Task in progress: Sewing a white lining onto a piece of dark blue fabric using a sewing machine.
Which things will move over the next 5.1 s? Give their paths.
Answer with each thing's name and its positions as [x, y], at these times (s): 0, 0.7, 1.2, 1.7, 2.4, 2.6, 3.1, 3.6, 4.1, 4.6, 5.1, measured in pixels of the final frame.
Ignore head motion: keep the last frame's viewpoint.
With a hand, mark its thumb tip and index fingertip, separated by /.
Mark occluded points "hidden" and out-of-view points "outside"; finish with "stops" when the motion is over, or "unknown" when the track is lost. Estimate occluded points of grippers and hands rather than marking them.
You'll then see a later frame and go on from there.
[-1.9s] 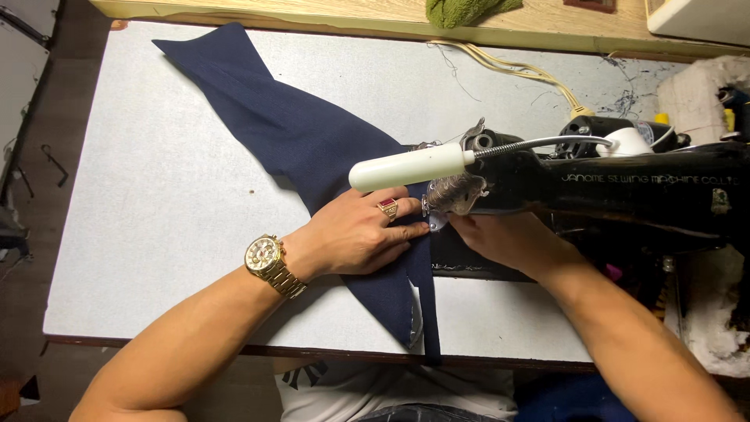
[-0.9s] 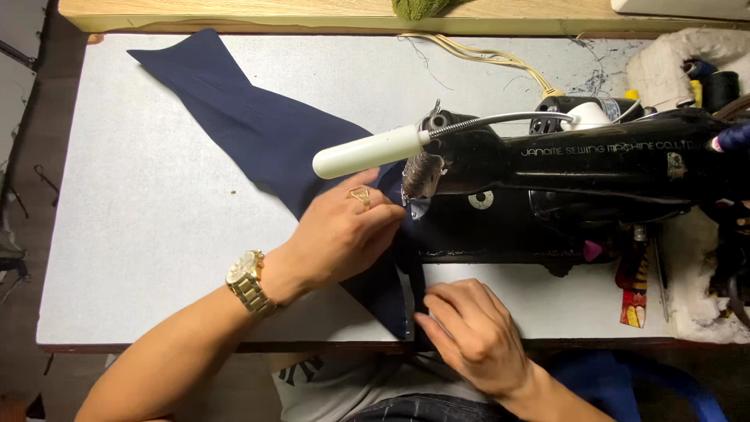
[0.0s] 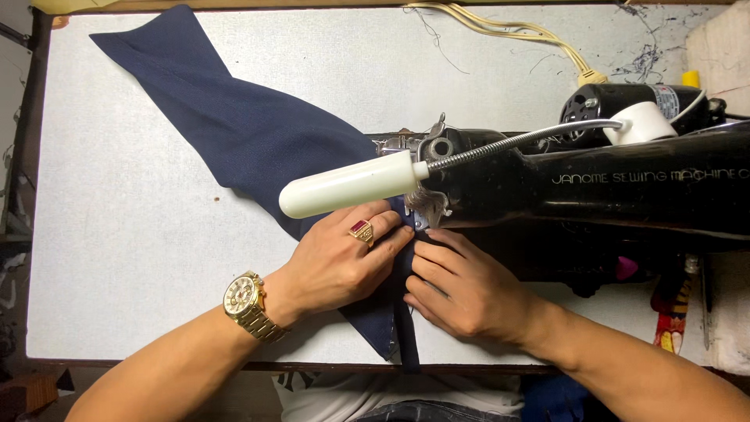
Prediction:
left hand: [393, 245]/[411, 233] [395, 250]/[410, 238] [402, 256]/[410, 239] [397, 257]/[409, 238] [394, 247]/[408, 227] [391, 241]/[409, 222] [398, 247]/[397, 233] [390, 249]/[399, 235] [401, 254]/[406, 240] stops
right hand: [403, 290]/[400, 277] [407, 293]/[410, 276] [401, 291]/[424, 282] [399, 291]/[422, 283] [402, 284]/[419, 273] [402, 282]/[416, 269] [405, 279]/[411, 265] [402, 286]/[417, 277] [404, 289]/[425, 283] [402, 290]/[424, 285] [402, 287]/[416, 273]

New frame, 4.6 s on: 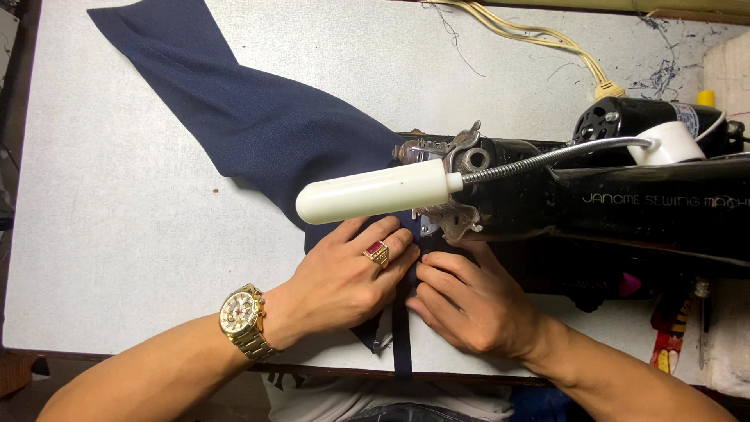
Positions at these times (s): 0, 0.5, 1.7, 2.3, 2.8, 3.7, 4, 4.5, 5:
dark blue fabric piece: [287, 136] [288, 137] [289, 131] [292, 129] [292, 130] [296, 132] [297, 129] [294, 124] [296, 123]
left hand: [407, 267]/[414, 248] [404, 265]/[415, 243] [397, 245]/[412, 228] [404, 264]/[415, 245] [397, 272]/[416, 247] [398, 260]/[418, 236] [399, 251]/[418, 229] [399, 243]/[419, 225] [408, 256]/[416, 244]
right hand: [407, 297]/[429, 293] [406, 294]/[421, 280] [407, 316]/[424, 305] [407, 302]/[430, 295] [406, 300]/[430, 293] [407, 290]/[425, 273] [407, 290]/[426, 272] [409, 292]/[423, 273] [414, 297]/[430, 290]

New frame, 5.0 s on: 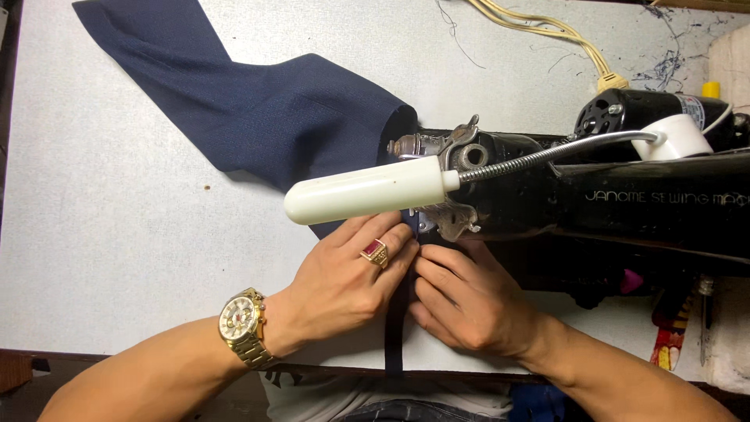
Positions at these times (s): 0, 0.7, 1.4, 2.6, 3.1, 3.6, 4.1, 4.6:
right hand: [410, 296]/[427, 289] [412, 287]/[435, 280] [414, 275]/[427, 263] [421, 269]/[434, 267] [417, 272]/[431, 265] [418, 270]/[427, 260] [421, 269]/[428, 262] [421, 286]/[431, 280]

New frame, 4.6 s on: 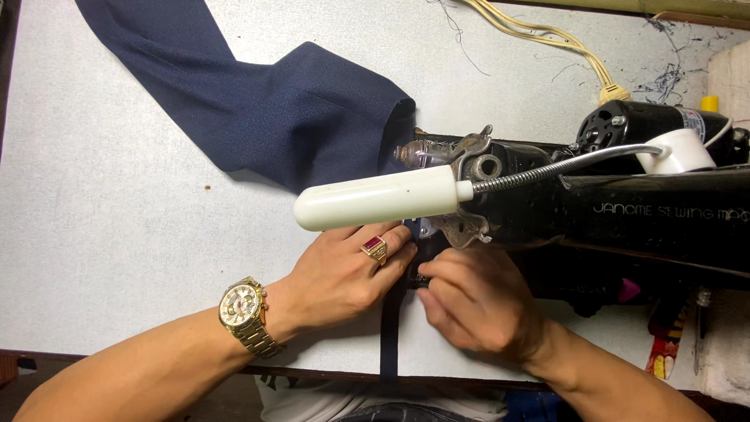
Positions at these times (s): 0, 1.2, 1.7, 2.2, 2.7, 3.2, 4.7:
left hand: [399, 259]/[410, 247] [397, 272]/[415, 247] [393, 262]/[415, 238] [394, 250]/[412, 230] [393, 255]/[407, 241] stops
right hand: [422, 293]/[431, 287] [418, 276]/[423, 267] [419, 272]/[422, 262] [422, 272]/[425, 267] [424, 269]/[428, 266] [423, 269]/[430, 268] [410, 277]/[424, 267]

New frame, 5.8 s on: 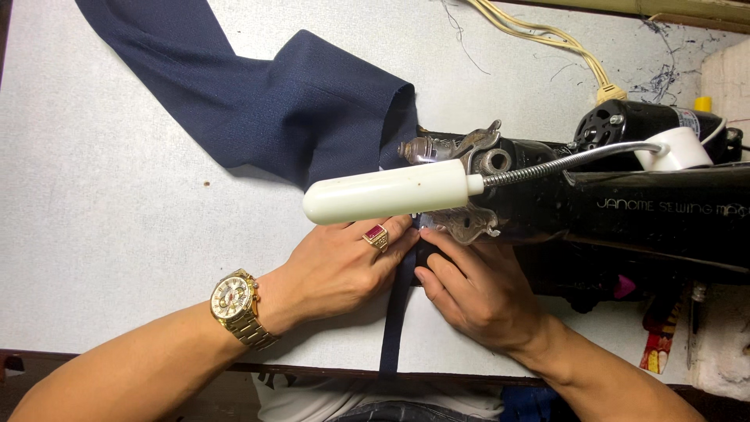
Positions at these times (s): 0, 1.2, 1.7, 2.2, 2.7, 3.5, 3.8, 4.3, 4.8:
dark blue fabric piece: [288, 107] [256, 129] [251, 124] [253, 125] stops
left hand: [396, 257]/[417, 231] [391, 252]/[416, 218] [406, 249]/[398, 239] [410, 261]/[406, 256] [415, 266]/[403, 258] [406, 281]/[405, 273] [401, 270]/[409, 264] [390, 282]/[403, 271] [381, 271]/[396, 267]
right hand: [420, 268]/[428, 262] [410, 295]/[413, 282] [425, 278]/[432, 275] [409, 289]/[424, 281] [428, 265]/[435, 263] [419, 271]/[424, 261] stops

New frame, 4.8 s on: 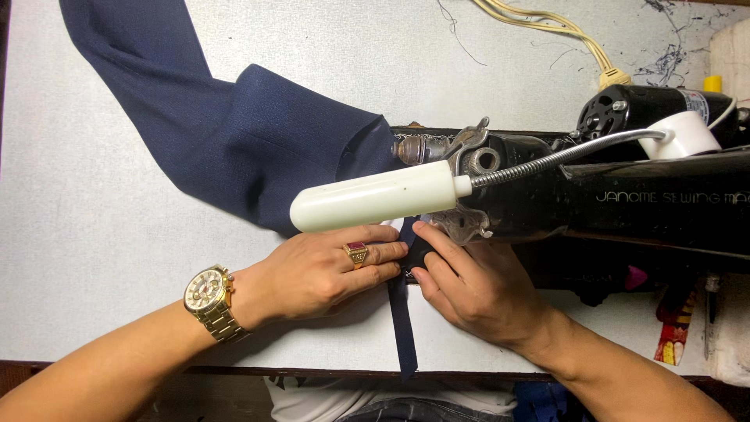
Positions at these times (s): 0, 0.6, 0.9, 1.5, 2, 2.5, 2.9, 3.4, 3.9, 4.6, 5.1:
narrow dark blue fabric strip: [398, 300] [401, 300] [403, 298] [404, 294] [404, 295] [404, 294] [404, 295] [403, 295] [405, 294] [407, 292] [412, 289]
left hand: [379, 271]/[396, 266] [390, 270]/[404, 263] [392, 270]/[403, 260] [391, 270]/[405, 254] [392, 270]/[407, 256] [392, 274]/[405, 260] [396, 267]/[394, 268] [392, 274]/[398, 264] [395, 273]/[406, 261] [399, 270]/[410, 254] [399, 271]/[412, 253]
right hand: [417, 269]/[426, 261] [420, 268]/[430, 256] [419, 267]/[428, 254] [418, 264]/[427, 252] [426, 255]/[435, 250] [414, 269]/[426, 258] [413, 269]/[430, 261] [412, 268]/[431, 262] [415, 265]/[431, 260] [419, 266]/[430, 259] [424, 260]/[434, 260]

